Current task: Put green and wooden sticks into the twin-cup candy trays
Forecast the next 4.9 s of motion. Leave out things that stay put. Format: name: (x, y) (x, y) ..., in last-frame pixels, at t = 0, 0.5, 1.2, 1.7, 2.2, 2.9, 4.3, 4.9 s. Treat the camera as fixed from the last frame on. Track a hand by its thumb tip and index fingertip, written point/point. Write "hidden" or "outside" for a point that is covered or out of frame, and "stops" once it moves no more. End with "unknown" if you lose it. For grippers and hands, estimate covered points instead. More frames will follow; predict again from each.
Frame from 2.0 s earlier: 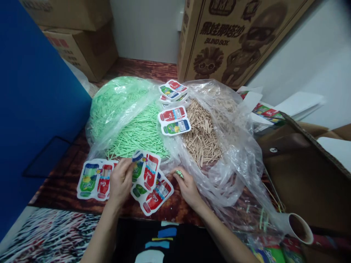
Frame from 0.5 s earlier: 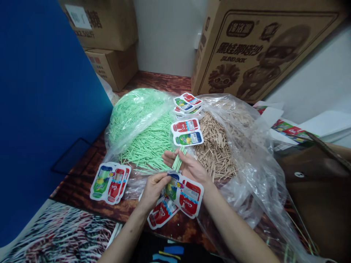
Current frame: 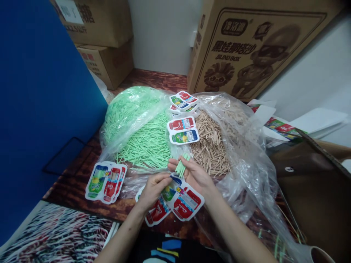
green and red twin-cup candy pack: (181, 198) (177, 198) (174, 182) (169, 187) (178, 183) (187, 189) (184, 189) (183, 188)
left hand: (171, 179)/(174, 181) (170, 177)/(173, 176) (172, 177)/(176, 176) (165, 174)/(163, 180) (181, 186)/(177, 190) (179, 198)/(176, 195) (187, 183)/(186, 186) (188, 182)/(192, 174)
right hand: (180, 158)/(181, 159) (174, 174)/(169, 169) (187, 179)/(188, 188) (183, 183)/(186, 192) (187, 180)/(191, 191) (200, 174)/(200, 180) (202, 175)/(197, 171) (192, 162)/(193, 162)

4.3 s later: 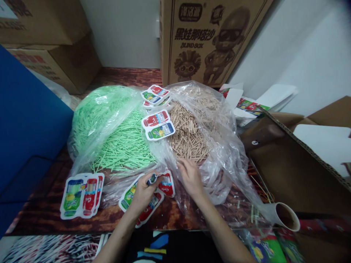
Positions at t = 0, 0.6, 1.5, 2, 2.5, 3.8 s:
green and red twin-cup candy pack: (162, 183) (164, 182) (164, 184) (180, 156) (164, 169) (155, 179)
bunch of wooden sticks: hidden hidden (189, 151) (192, 156) (195, 162) (194, 167)
left hand: (164, 178)/(164, 180) (167, 175)/(171, 167) (168, 177)/(171, 171) (183, 152)/(185, 144) (167, 161)/(167, 158) (156, 174)/(155, 172)
right hand: (178, 165)/(174, 163) (171, 155)/(173, 154) (186, 149)/(186, 153) (182, 156)/(182, 159) (193, 160)/(191, 161) (191, 166)/(185, 166)

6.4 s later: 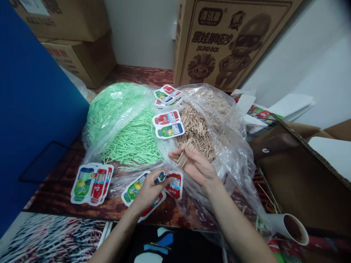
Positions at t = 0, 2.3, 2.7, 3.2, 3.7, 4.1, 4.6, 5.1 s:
green and red twin-cup candy pack: (169, 183) (89, 182) (85, 185) stops
bunch of green sticks: hidden hidden hidden hidden (150, 164) (149, 173) (164, 180) (166, 184)
left hand: (172, 178)/(174, 176) (86, 172)/(75, 165) (138, 179)/(139, 168) (142, 178)/(143, 170) (128, 152)/(128, 145) (148, 153)/(152, 158) (138, 172)/(142, 172) (142, 186)/(142, 175)
right hand: (185, 149)/(184, 150) (159, 157)/(154, 159) (143, 157)/(143, 156) (145, 155)/(143, 155) (139, 158)/(145, 161) (145, 171)/(146, 175) (161, 181)/(159, 181) (162, 184)/(157, 188)

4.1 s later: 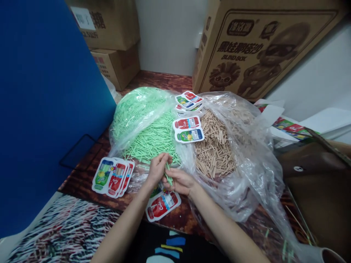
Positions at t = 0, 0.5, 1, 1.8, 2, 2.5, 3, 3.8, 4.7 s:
green and red twin-cup candy pack: (161, 200) (161, 200) (162, 197) (159, 191) (159, 193) (161, 188) (166, 184) (170, 185) (180, 185)
bunch of green sticks: (168, 175) (183, 183) (184, 188) (168, 151) (169, 150) (171, 153) (179, 159) (184, 161) (191, 156)
left hand: (169, 155)/(171, 160) (159, 171)/(161, 173) (159, 186)/(160, 176) (152, 177)/(153, 179) (153, 178)/(152, 183) (153, 177)/(158, 173) (158, 173)/(161, 170) (162, 172)/(166, 170) (174, 169)/(177, 170)
right hand: (166, 172)/(166, 175) (180, 184)/(177, 184) (180, 187)/(175, 190) (167, 152)/(160, 150) (166, 150)/(162, 149) (168, 154)/(162, 152) (176, 160)/(169, 156) (179, 161)/(173, 157) (190, 153)/(189, 154)

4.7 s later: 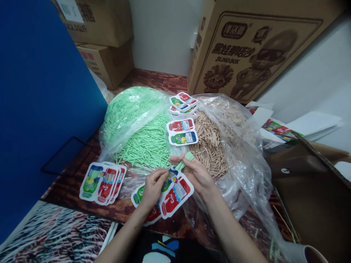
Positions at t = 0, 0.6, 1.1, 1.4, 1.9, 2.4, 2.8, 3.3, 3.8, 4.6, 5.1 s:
green and red twin-cup candy pack: (173, 191) (175, 191) (172, 191) (174, 191) (173, 189) (169, 188) (171, 183) (195, 189) (170, 180) (171, 186) (168, 185)
bunch of wooden sticks: hidden hidden hidden hidden hidden hidden (214, 178) (200, 209) (205, 174) (199, 182) (195, 182)
left hand: (167, 174)/(170, 175) (168, 174)/(169, 172) (172, 189)/(167, 191) (177, 189)/(175, 187) (176, 187)/(172, 190) (171, 186)/(167, 188) (177, 181)/(173, 178) (200, 187)/(194, 189) (175, 176)/(172, 173) (174, 184)/(172, 184) (171, 185)/(168, 186)
right hand: (184, 158)/(182, 159) (180, 179)/(172, 170) (178, 186)/(174, 186) (179, 183)/(183, 193) (198, 168)/(198, 168) (200, 168)/(199, 171) (210, 170)/(209, 175) (192, 197)/(189, 198) (204, 173)/(202, 173) (196, 181)/(189, 180) (191, 181)/(184, 181)

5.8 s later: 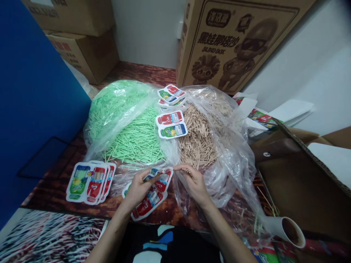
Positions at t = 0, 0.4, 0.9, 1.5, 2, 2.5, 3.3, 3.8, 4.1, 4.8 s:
green and red twin-cup candy pack: (159, 178) (159, 180) (162, 182) (166, 183) (167, 187) (166, 182) (121, 182) (88, 183) stops
bunch of wooden sticks: (185, 172) (202, 163) (187, 148) (186, 157) (182, 163) (174, 171) hidden hidden hidden hidden
left hand: (159, 178)/(159, 180) (160, 178)/(160, 181) (162, 179)/(160, 184) (167, 180)/(165, 184) (169, 184)/(166, 184) (166, 179)/(166, 178) (120, 183)/(119, 182) (87, 175)/(69, 169) (87, 178)/(69, 172) (141, 179)/(144, 172)
right hand: (180, 171)/(174, 171) (200, 155)/(200, 159) (188, 152)/(183, 151) (186, 153)/(184, 149) (181, 158)/(180, 158) (174, 172)/(172, 170) (171, 171)/(166, 169) (147, 159)/(148, 159) (144, 161)/(144, 158) (147, 143)/(147, 147)

